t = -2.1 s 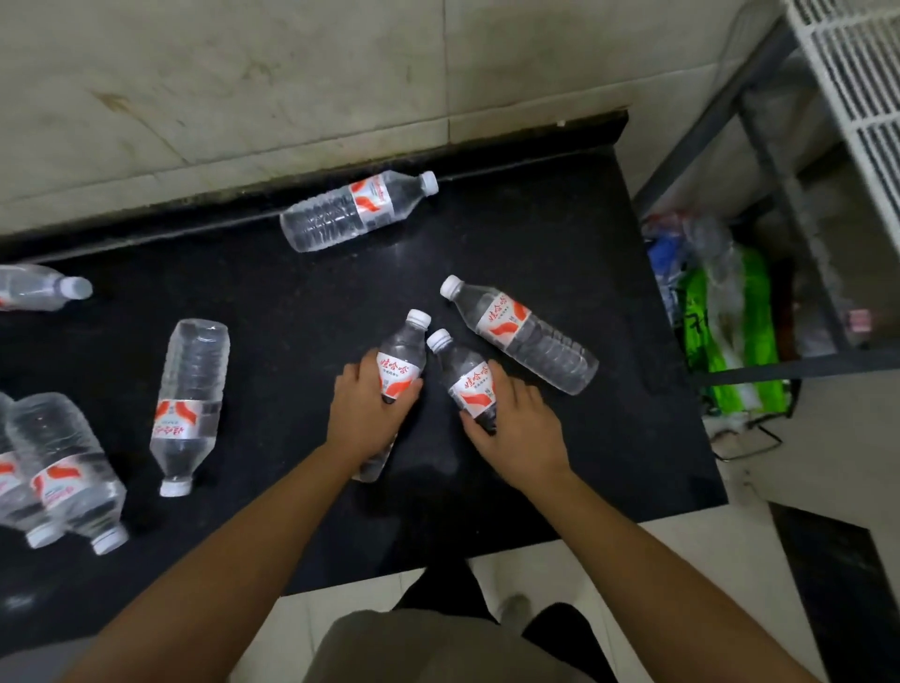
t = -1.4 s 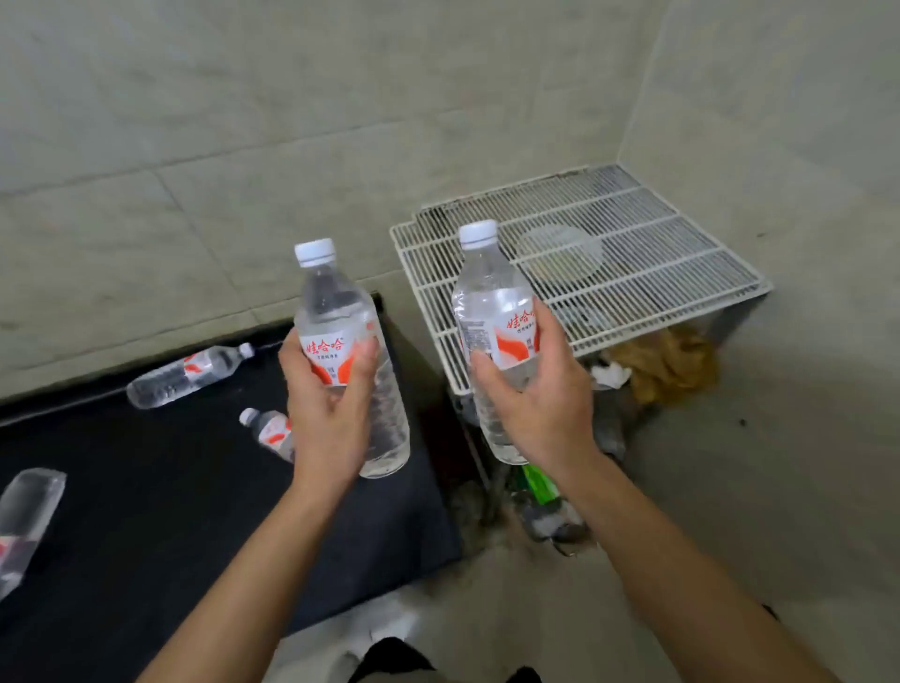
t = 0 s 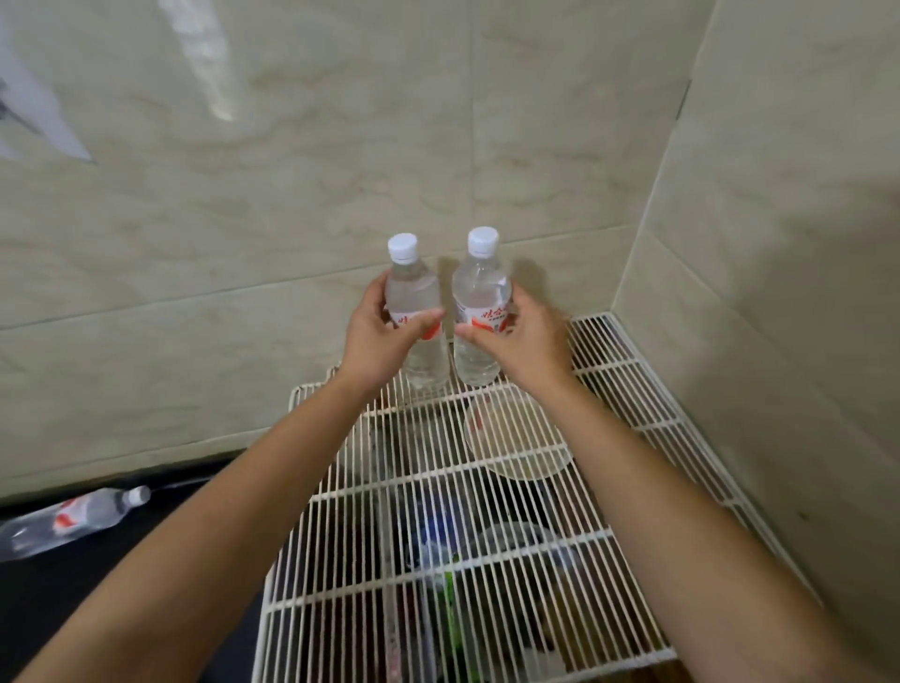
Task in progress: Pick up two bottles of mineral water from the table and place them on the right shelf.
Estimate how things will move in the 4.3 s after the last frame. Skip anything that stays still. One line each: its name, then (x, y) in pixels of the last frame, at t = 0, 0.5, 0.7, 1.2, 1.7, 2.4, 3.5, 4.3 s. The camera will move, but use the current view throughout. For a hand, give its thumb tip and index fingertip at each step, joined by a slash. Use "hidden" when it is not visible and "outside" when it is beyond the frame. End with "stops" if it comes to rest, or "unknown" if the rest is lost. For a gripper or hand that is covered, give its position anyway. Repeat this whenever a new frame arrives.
clear water bottle with red-white label: (480, 307) (472, 303) (468, 305) (466, 296) stops
clear water bottle with red-white label: (70, 520) (70, 520) (70, 520) (70, 520) (70, 520) (70, 520) (70, 520) (67, 549)
left hand: (441, 313)/(404, 279) (432, 380)/(421, 352) (432, 381)/(417, 349) (428, 378)/(402, 336) (202, 495)/(159, 424) outside outside (67, 568)/(48, 545)
right hand: (453, 328)/(478, 292) (468, 381)/(484, 355) (460, 380)/(480, 350) (452, 383)/(492, 329) (455, 411)/(494, 330) outside (69, 680)/(130, 596) (94, 675)/(152, 603)

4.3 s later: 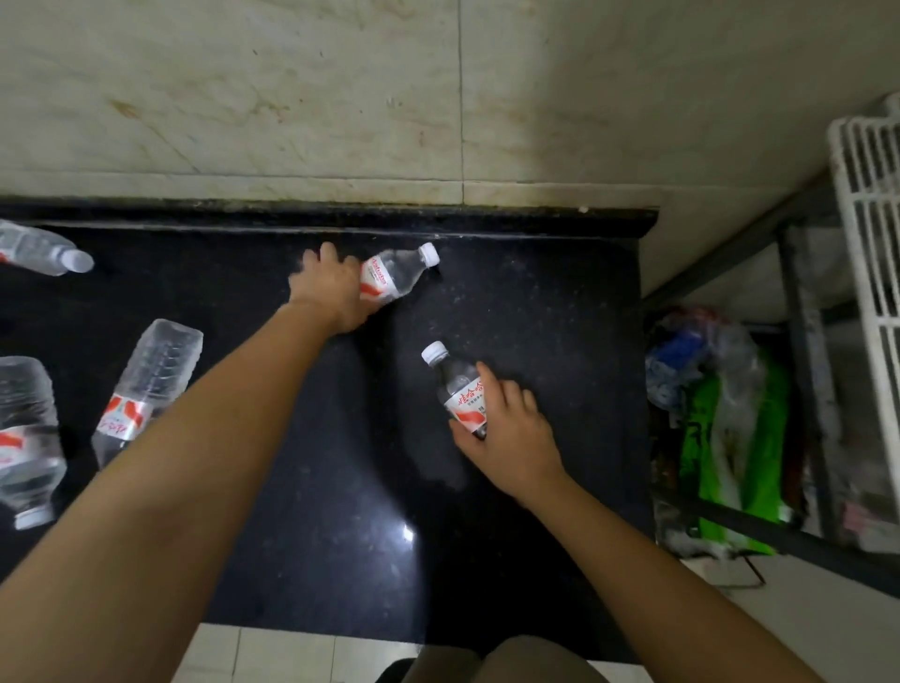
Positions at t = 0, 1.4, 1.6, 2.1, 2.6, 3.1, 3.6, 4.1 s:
clear water bottle with red-white label: (366, 280) (251, 466) (351, 594) outside outside outside outside outside
clear water bottle with red-white label: (474, 408) (586, 519) outside outside outside outside outside outside
left hand: (379, 303)/(345, 271) (219, 548)/(191, 458) outside unknown
right hand: (453, 423)/(486, 366) outside/(640, 580) unknown

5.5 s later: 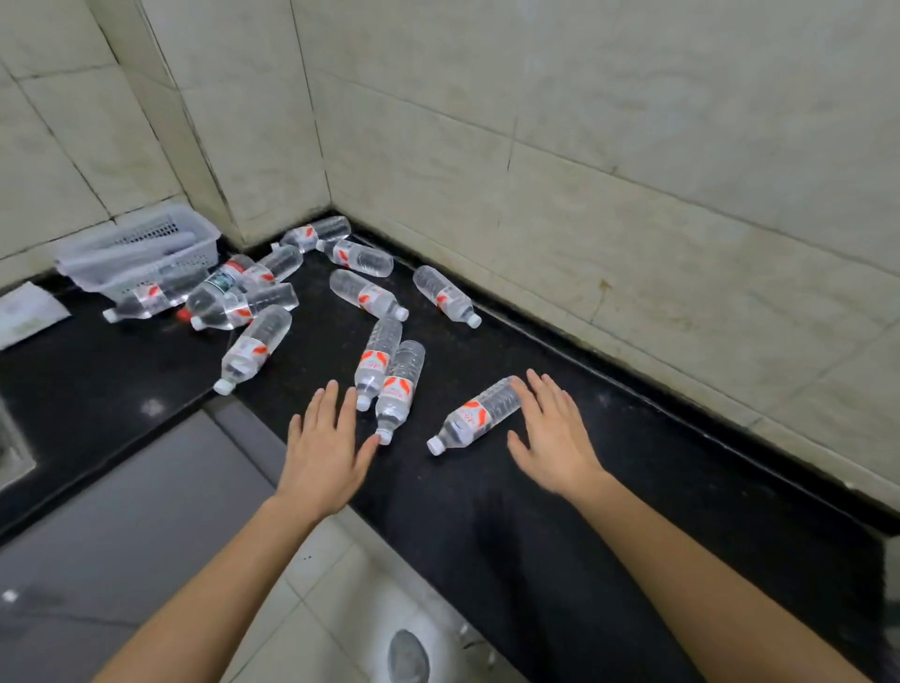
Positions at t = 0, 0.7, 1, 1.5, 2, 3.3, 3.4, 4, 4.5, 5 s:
clear water bottle with red-white label: (399, 389) (399, 389) (403, 387) (404, 374) (486, 433) hidden hidden outside outside outside
clear water bottle with red-white label: (478, 414) (481, 422) (498, 461) (479, 517) (567, 588) hidden hidden outside outside outside
left hand: (378, 434)/(347, 394) (375, 416)/(417, 391) (390, 419)/(427, 412) (404, 413)/(428, 397) (524, 382)/(532, 391) unknown
right hand: (513, 432)/(517, 378) (467, 428)/(454, 387) (471, 450)/(480, 423) (446, 483)/(477, 474) (595, 517)/(593, 545) unknown

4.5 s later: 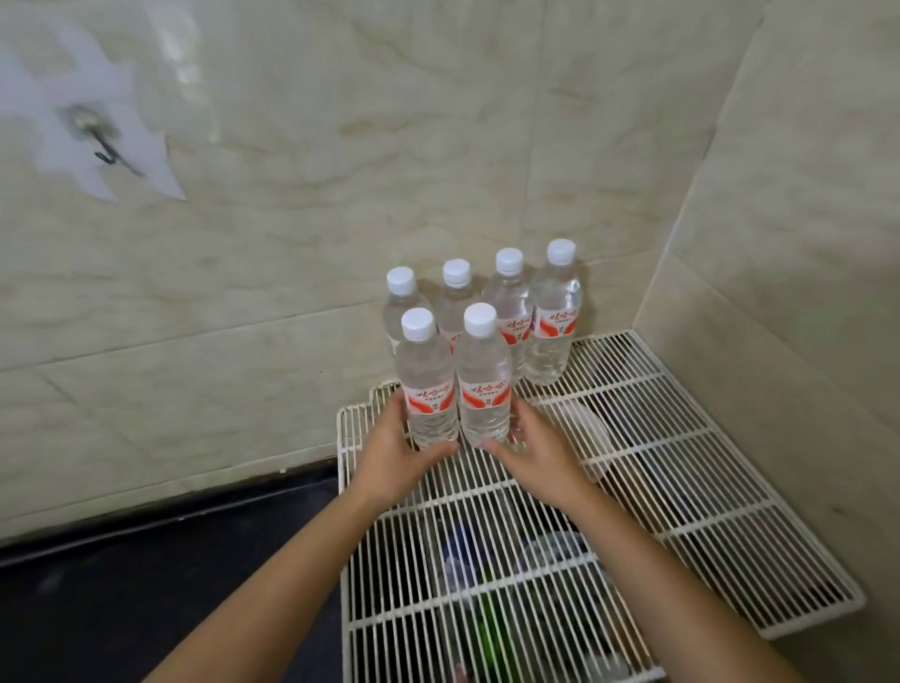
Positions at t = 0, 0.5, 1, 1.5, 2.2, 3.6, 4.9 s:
clear water bottle with red-white label: (484, 377) (473, 364) stops
left hand: (458, 444)/(423, 389) (441, 424)/(409, 382) (206, 504)/(139, 467) outside outside outside outside
right hand: (471, 440)/(493, 385) (468, 425)/(485, 371) (321, 451)/(340, 378) outside outside outside outside

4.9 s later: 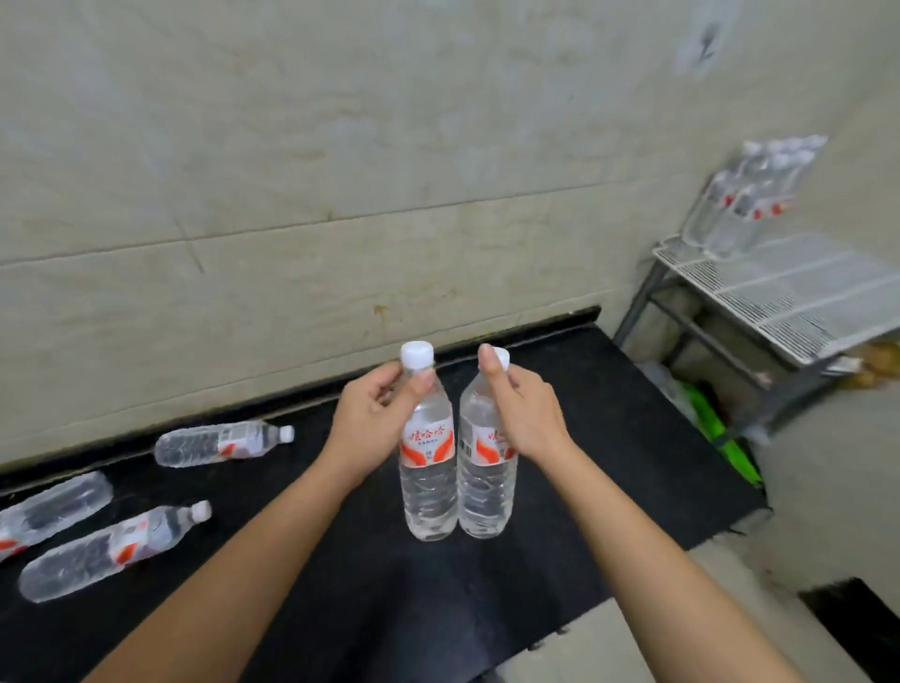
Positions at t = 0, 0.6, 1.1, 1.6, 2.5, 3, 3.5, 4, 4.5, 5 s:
clear water bottle with red-white label: (426, 442) (785, 489) outside outside (837, 204) (805, 210) stops
clear water bottle with red-white label: (487, 444) (824, 502) outside outside (857, 207) (831, 207) stops
left hand: (430, 377)/(434, 387) (893, 437)/(858, 420) outside outside outside/(877, 153) (868, 166)/(842, 155) (884, 143)/(859, 120) (786, 286)/(752, 274) outside outside
right hand: (481, 348)/(499, 403) outside/(845, 447) outside outside outside/(884, 171) (876, 155)/(859, 153) outside (778, 246)/(750, 230) (621, 522)/(571, 481) (360, 559)/(325, 522)

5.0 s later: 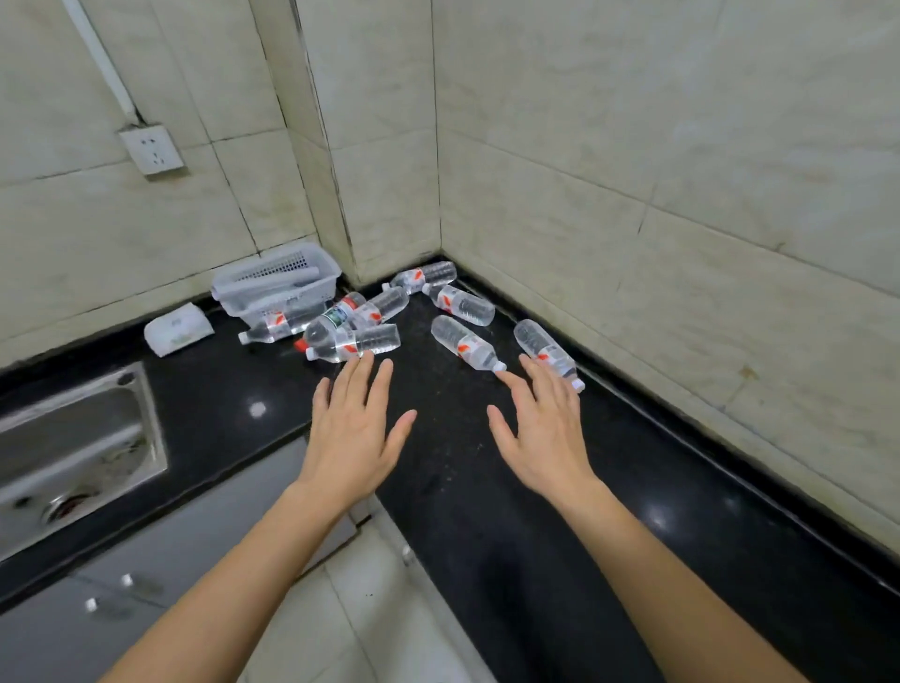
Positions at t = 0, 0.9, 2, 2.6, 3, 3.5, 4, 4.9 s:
clear water bottle with red-white label: (467, 345) (467, 345) (464, 347) (565, 376) (739, 654) hidden hidden hidden
clear water bottle with red-white label: (547, 352) (547, 352) (535, 358) (617, 419) outside hidden hidden hidden
left hand: (409, 412)/(382, 368) (474, 352)/(494, 321) (482, 361)/(498, 344) (602, 356)/(608, 369) (846, 630)/(839, 658) unknown
right hand: (496, 412)/(506, 378) (538, 377)/(564, 367) (540, 369)/(552, 374) (669, 425)/(668, 429) outside unknown

